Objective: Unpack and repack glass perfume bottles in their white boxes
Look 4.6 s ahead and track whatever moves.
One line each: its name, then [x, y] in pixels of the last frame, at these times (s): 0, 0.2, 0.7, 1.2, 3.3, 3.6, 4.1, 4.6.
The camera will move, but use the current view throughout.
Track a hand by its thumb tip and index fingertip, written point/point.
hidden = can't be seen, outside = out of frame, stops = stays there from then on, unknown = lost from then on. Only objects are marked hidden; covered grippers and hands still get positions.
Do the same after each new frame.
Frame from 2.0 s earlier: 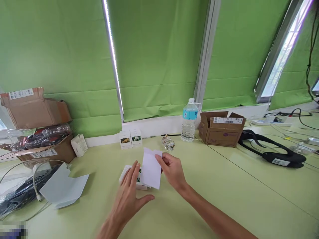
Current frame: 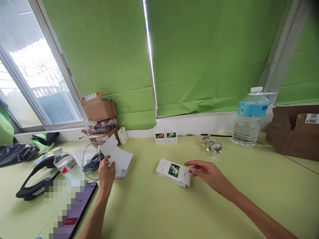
white perfume box with green flower picture: [173, 172] [173, 172] [173, 172] [173, 172] [126, 134] stops
white cardboard insert: [117, 156] [119, 159] [117, 165] stops
white perfume box with yellow flower picture: [159, 135] [159, 135] [159, 135] [159, 135] [159, 135] [159, 135] [162, 134] [179, 175]
left hand: [113, 161]/[111, 155] [114, 167]/[112, 160] [115, 169]/[111, 167] [143, 171]/[143, 163] [135, 135]/[134, 135] [153, 137]/[151, 129] [159, 142]/[163, 137] [180, 163]/[176, 155]
right hand: [191, 168]/[185, 166] [188, 172]/[183, 171] [188, 170]/[184, 171] [182, 189]/[180, 164] [187, 180]/[182, 175] [189, 177]/[183, 173] [192, 178]/[185, 176] [190, 168]/[180, 161]

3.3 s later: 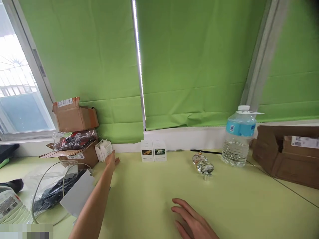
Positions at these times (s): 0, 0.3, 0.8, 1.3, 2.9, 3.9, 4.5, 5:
white perfume box with yellow flower picture: [147, 152] [147, 152] [149, 152] [167, 220] [174, 224] [179, 234] [172, 228] [171, 225]
left hand: [118, 150]/[117, 151] [139, 154]/[137, 145] [145, 162]/[149, 155] [169, 201]/[164, 185] outside/[166, 207] [173, 230]/[170, 210] [166, 224]/[158, 209] [166, 223]/[156, 210]
right hand: [177, 222]/[171, 212] [180, 220]/[172, 211] [185, 223]/[176, 217] [183, 218]/[169, 197] [190, 226]/[182, 227] [190, 215]/[181, 215] outside/[174, 228] [191, 214]/[190, 230]

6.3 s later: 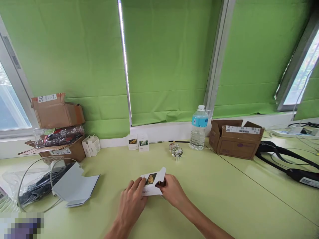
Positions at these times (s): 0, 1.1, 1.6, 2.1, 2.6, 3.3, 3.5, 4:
white perfume box with yellow flower picture: [151, 184] [150, 185] [146, 179] [139, 175] [141, 171] stops
round glass perfume bottle: hidden hidden [155, 179] [158, 177] [158, 187] [154, 188] [155, 187] [153, 185]
gold perfume cap: hidden hidden [163, 177] [170, 172] [166, 180] [161, 180] [161, 176] [166, 183]
left hand: [140, 194]/[146, 180] [138, 193]/[145, 180] [133, 187]/[139, 176] [128, 184]/[133, 173] [158, 198]/[153, 179] [153, 193]/[157, 183] [152, 192]/[156, 181] [148, 189]/[151, 179]

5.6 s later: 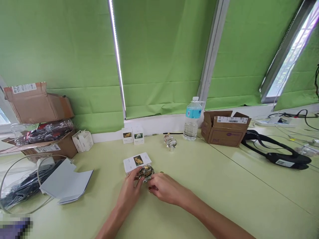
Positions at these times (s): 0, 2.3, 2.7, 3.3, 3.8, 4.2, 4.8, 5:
round glass perfume bottle: [146, 174] hidden [178, 148] stops
gold perfume cap: hidden [163, 176] [163, 173] [179, 157] stops
small gold bottle fitting: [146, 168] [150, 189] [150, 189] [150, 189] [150, 189] [150, 189] [182, 156] [183, 156]
left hand: [143, 177]/[143, 168] [147, 181]/[148, 180] [147, 182]/[149, 182] [147, 182]/[149, 182] [146, 181]/[149, 182] [141, 177]/[142, 177] [141, 178]/[143, 179] [142, 178]/[143, 179]

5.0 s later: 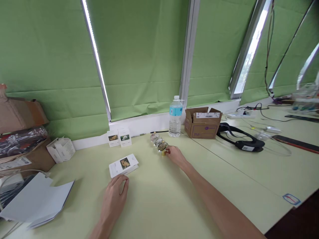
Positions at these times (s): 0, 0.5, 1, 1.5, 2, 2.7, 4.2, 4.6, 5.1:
white perfume box with yellow flower picture: [124, 166] [123, 166] [124, 169] [121, 169] [125, 175] [114, 174] [97, 190] stops
white cardboard insert: hidden hidden hidden [133, 159] [143, 154] [137, 169] [121, 166] [83, 157] [44, 190]
left hand: [127, 181]/[129, 182] [117, 176]/[117, 169] [121, 179]/[117, 167] [120, 177]/[117, 171] [123, 174]/[123, 172] [128, 185]/[131, 167] [119, 176]/[110, 158] [83, 169]/[75, 159] [34, 198]/[34, 191]
right hand: [169, 154]/[166, 154] [158, 153]/[159, 157] [138, 169]/[134, 162] [139, 172]/[132, 163] [149, 150]/[149, 152] [145, 154]/[142, 152] [142, 163]/[140, 158] [138, 167]/[136, 160] [138, 169]/[136, 168]

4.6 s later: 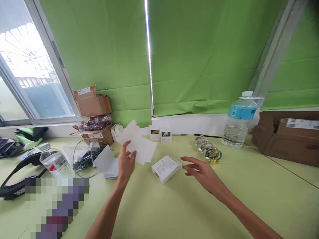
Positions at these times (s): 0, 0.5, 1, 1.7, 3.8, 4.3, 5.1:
white perfume box with yellow flower picture: [166, 168] [166, 168] [166, 168] [172, 167] hidden [126, 131] [126, 131]
white cardboard insert: [137, 143] [112, 157] [112, 162] [109, 161] stops
white perfume box with green flower picture: [166, 134] [166, 134] [166, 134] [166, 134] [166, 134] [166, 134] [170, 144]
left hand: [136, 151]/[131, 143] [107, 160]/[107, 156] [100, 160]/[103, 155] [155, 175]/[152, 163] unknown
right hand: [185, 166]/[181, 159] [184, 168]/[180, 167] [184, 169]/[179, 168] [178, 173]/[174, 166] [184, 172]/[179, 174] [187, 174]/[180, 177] [190, 171]/[184, 173]

